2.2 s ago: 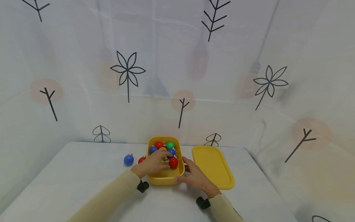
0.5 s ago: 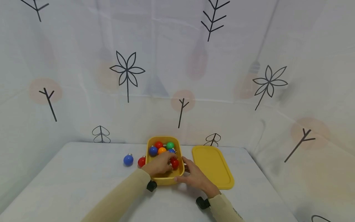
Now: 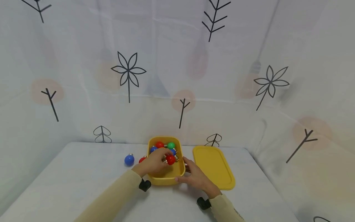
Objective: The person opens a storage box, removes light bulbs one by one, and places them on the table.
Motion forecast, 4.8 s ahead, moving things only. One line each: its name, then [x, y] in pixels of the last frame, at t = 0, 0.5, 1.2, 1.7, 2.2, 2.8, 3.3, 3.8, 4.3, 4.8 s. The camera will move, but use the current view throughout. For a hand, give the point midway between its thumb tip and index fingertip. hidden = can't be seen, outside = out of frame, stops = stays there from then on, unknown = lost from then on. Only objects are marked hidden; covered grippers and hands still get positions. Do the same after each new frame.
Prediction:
red light bulb: [170, 160] [152, 152] [127, 152] [119, 153] [119, 157] stops
left hand: [176, 161] [157, 153] [131, 154] [124, 154] [124, 158] [125, 158] [125, 159] [131, 155] [159, 153] [170, 153]

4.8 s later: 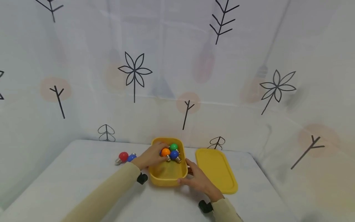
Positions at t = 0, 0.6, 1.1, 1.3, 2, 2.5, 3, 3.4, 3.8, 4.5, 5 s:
orange light bulb: [166, 153] [167, 153] [167, 156] [167, 158] [167, 161] [162, 160] [146, 157] [132, 155] [120, 153] [107, 155] [108, 158]
left hand: [174, 154] [175, 155] [174, 159] [174, 161] [174, 162] [169, 161] [153, 159] [137, 156] [126, 154] [113, 156] [114, 159]

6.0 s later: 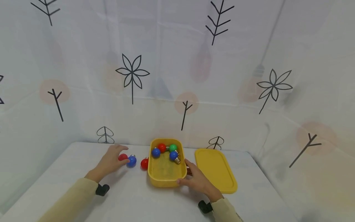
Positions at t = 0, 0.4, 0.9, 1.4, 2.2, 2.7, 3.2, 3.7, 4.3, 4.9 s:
left hand: [133, 156] [150, 156] [163, 153] [174, 147] [184, 150] [184, 155] [185, 158] [184, 161] [184, 163] [185, 155]

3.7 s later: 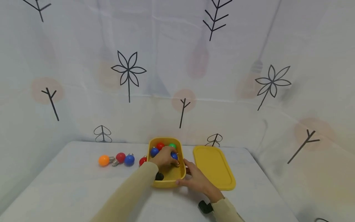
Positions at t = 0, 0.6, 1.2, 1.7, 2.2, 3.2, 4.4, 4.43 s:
blue light bulb: [174, 157] [174, 159] [174, 151] [167, 148] [151, 148] [113, 157] [92, 165] [92, 165]
left hand: [183, 159] [183, 161] [184, 154] [176, 149] [160, 150] [122, 157] [99, 165] [99, 165]

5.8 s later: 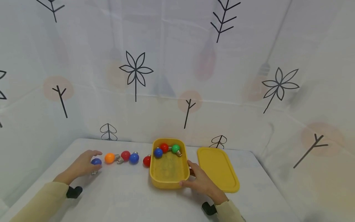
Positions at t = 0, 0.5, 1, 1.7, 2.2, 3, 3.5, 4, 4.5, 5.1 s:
blue light bulb: [158, 152] [158, 152] [158, 152] [158, 152] [159, 152] [161, 155] [165, 160] [165, 161] [165, 157] [150, 156]
left hand: [106, 162] [121, 158] [144, 157] [164, 154] [168, 154] [169, 158] [172, 163] [173, 163] [172, 160] [158, 159]

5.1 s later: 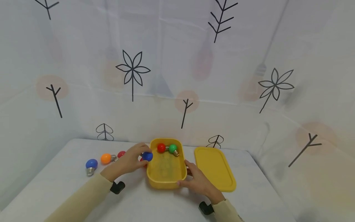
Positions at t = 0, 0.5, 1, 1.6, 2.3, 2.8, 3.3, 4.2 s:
blue light bulb: [147, 157] [129, 166] [118, 169] [117, 171] [127, 169] [127, 169] [127, 169] hidden
left hand: [155, 159] [136, 168] [126, 171] [124, 173] [130, 167] [146, 160] [162, 153] [171, 150]

